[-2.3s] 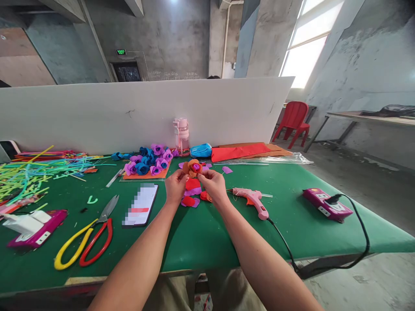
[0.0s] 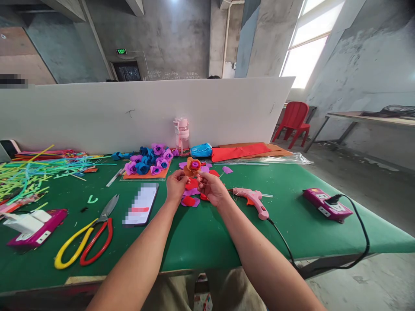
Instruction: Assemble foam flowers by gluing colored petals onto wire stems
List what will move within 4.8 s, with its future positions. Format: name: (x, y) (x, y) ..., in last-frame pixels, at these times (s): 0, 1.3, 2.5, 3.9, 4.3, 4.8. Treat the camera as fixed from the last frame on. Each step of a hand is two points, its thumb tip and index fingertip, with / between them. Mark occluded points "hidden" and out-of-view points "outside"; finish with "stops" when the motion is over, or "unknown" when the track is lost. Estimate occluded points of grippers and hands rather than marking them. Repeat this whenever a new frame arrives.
orange-brown foam flower with purple center: (194, 166) (190, 172) (196, 180) (196, 177) (194, 175) (193, 173)
left hand: (188, 177)/(189, 174) (191, 174)/(191, 173) (197, 180)/(201, 177) (194, 177)/(195, 181) stops
right hand: (199, 172)/(198, 175) (204, 170)/(202, 172) (208, 162)/(199, 172) (207, 164)/(203, 171) (204, 168)/(202, 172) (203, 169)/(204, 173)

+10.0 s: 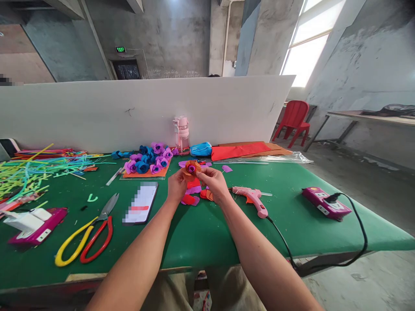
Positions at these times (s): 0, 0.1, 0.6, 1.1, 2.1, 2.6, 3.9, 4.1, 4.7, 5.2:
orange-brown foam flower with purple center: (191, 169) (192, 168) (188, 166) (191, 166) (192, 168) (192, 167) (199, 165) (197, 164) (189, 165) (190, 163)
right hand: (196, 172)/(198, 176) (197, 170)/(200, 174) (203, 166)/(203, 173) (198, 168)/(201, 171) (196, 172)/(197, 173) (199, 169)/(199, 171) (197, 173)/(195, 175) (196, 172)/(195, 175) (201, 166)/(198, 166) (200, 166)/(197, 164)

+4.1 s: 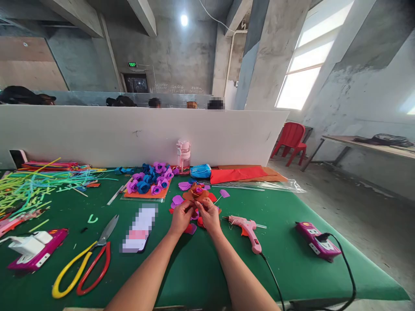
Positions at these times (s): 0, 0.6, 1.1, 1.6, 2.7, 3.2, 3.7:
orange-brown foam flower with purple center: (198, 193) (190, 194) (190, 192) (194, 194) (194, 199) (197, 193) (141, 163)
left hand: (196, 206)/(199, 205) (195, 203)/(196, 202) (195, 202)/(195, 201) (192, 203)/(193, 202) (189, 204)/(192, 202) (192, 201)/(193, 202) (137, 172)/(137, 171)
right hand: (196, 202)/(195, 204) (202, 198)/(198, 196) (200, 198)/(198, 195) (201, 198)/(200, 200) (205, 197)/(203, 198) (204, 199)/(202, 208) (190, 209)/(192, 219)

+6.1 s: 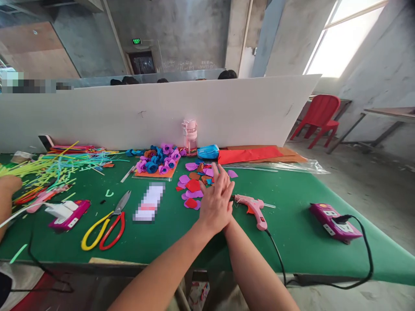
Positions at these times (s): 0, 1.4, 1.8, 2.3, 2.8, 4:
left hand: (228, 197)/(232, 178) (222, 175)/(220, 176) (203, 182)/(199, 183) (210, 189)/(207, 194) (200, 181)/(201, 185) (190, 185)/(190, 187)
right hand: (205, 180)/(207, 167) (236, 169)/(233, 173) (211, 172)/(206, 172) (208, 177)/(208, 181) (229, 168)/(228, 171) (211, 176)/(213, 180)

